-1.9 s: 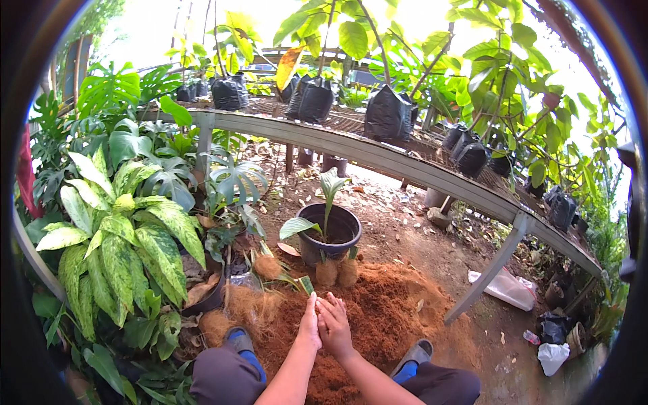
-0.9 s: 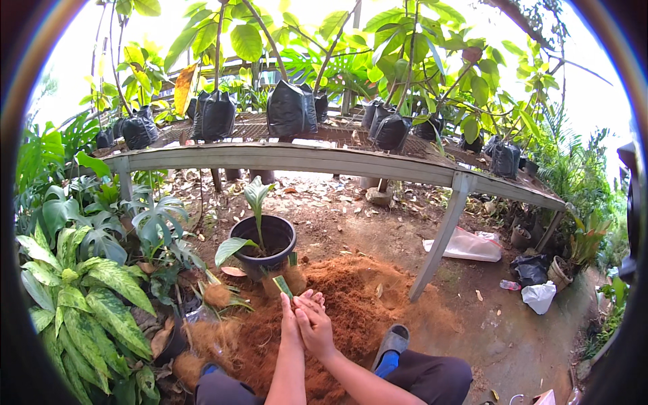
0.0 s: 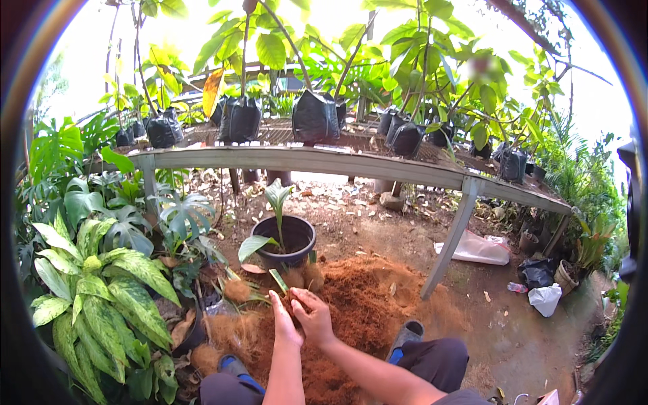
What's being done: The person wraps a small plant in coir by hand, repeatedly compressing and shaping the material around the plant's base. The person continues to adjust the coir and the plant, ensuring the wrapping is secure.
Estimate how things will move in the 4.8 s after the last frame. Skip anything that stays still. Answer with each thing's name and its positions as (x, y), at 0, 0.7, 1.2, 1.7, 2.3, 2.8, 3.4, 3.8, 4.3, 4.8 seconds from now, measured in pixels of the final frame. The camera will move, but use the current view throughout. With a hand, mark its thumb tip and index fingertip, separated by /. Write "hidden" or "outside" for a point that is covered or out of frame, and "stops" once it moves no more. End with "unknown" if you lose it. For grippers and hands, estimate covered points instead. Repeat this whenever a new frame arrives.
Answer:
small green plant with coir root ball: (287, 294) (262, 298) (267, 275) (279, 275) (274, 281) (288, 291) (266, 274) (264, 287) (260, 296) (240, 268)
left hand: (268, 294)/(294, 289) (261, 300)/(281, 296) (284, 291)/(291, 281) (287, 274)/(298, 276) (269, 284)/(295, 285) (273, 290)/(298, 289) (270, 276)/(289, 276) (274, 281)/(282, 283) (268, 290)/(280, 291) (249, 261)/(259, 262)
right hand: (294, 303)/(294, 291) (273, 319)/(271, 301) (275, 306)/(268, 283) (293, 279)/(282, 272) (285, 306)/(277, 291) (295, 301)/(291, 289) (277, 288)/(271, 274) (280, 296)/(280, 273) (280, 304)/(273, 282) (260, 285)/(255, 256)

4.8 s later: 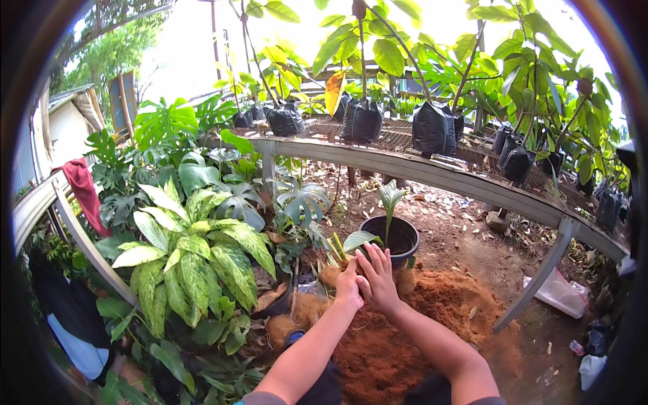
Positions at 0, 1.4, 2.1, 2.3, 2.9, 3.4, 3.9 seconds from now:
left hand: (353, 256)/(362, 258) (330, 257)/(352, 260) (337, 262)/(352, 263) (340, 261)/(355, 262) (342, 259)/(347, 266) stops
right hand: (357, 279)/(360, 254) (344, 280)/(342, 263) (345, 288)/(345, 269) (348, 288)/(347, 269) (382, 268)/(376, 266) (358, 359)/(372, 355) (366, 348)/(371, 352)

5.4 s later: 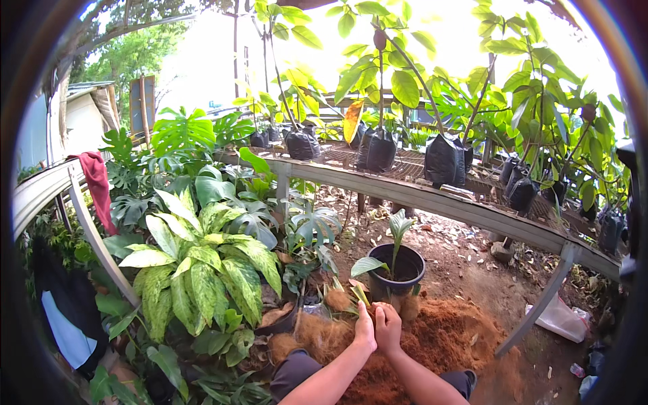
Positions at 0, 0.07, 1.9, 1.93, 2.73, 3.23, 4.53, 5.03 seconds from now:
left hand: (359, 303)/(378, 304) (357, 302)/(376, 304) (369, 297)/(379, 300) (369, 296)/(380, 299) (360, 300)/(373, 307) (358, 302)/(378, 309) (362, 289)/(387, 292) (363, 293)/(384, 299)
right hand: (384, 305)/(377, 305) (379, 309)/(374, 305) (377, 316)/(379, 300) (378, 315)/(378, 298) (369, 322)/(368, 307) (370, 316)/(368, 306) (377, 307)/(382, 292) (378, 307)/(382, 293)

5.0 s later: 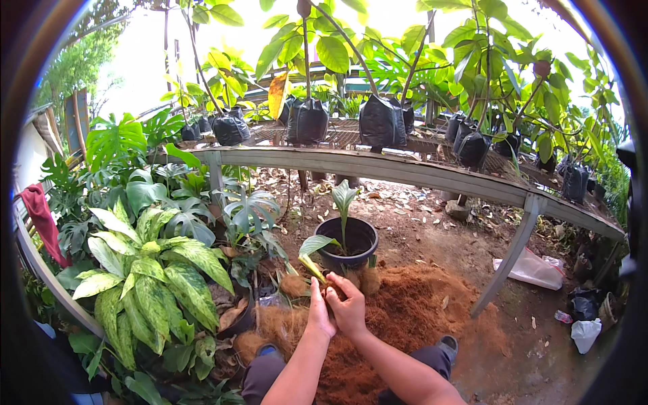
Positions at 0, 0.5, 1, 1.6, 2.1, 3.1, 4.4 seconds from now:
small green plant with coir root ball: (322, 280) (309, 278) (307, 283) (294, 280) (301, 276) (314, 282) (310, 290)
left hand: (311, 278)/(335, 280) (307, 278)/(325, 281) (318, 279)/(332, 281) (301, 276)/(312, 278) (301, 275)/(317, 275) (318, 279)/(330, 286) (320, 285)/(327, 282)
right hand: (329, 291)/(330, 275) (323, 294)/(321, 283) (321, 299)/(319, 286) (306, 299)/(306, 280) (311, 294)/(307, 274) (326, 302)/(321, 287) (325, 304)/(322, 283)

